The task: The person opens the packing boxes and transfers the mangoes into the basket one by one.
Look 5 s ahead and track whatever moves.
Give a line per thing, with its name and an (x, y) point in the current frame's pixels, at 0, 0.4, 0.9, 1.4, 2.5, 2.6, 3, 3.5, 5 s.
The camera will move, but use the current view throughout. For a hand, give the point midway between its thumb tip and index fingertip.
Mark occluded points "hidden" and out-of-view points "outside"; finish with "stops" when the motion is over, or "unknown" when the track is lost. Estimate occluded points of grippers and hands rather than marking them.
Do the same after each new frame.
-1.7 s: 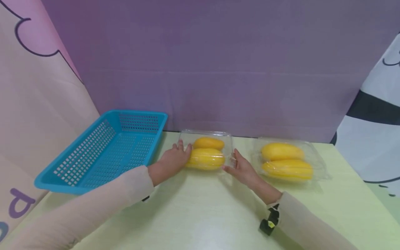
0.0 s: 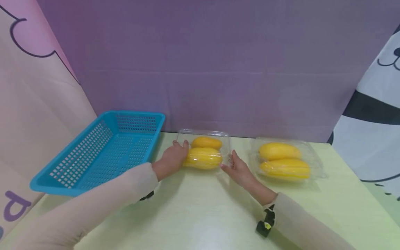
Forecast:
left hand: (184, 147) (185, 147) (185, 146) (195, 150) (223, 155) (224, 155) (224, 154) (226, 153) (227, 156)

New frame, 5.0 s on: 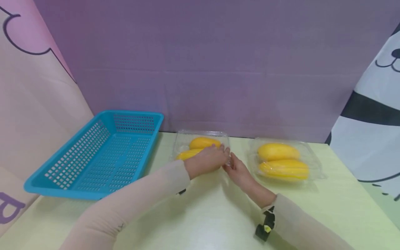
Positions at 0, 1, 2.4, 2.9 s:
left hand: (226, 156) (227, 156) (225, 149) (222, 148)

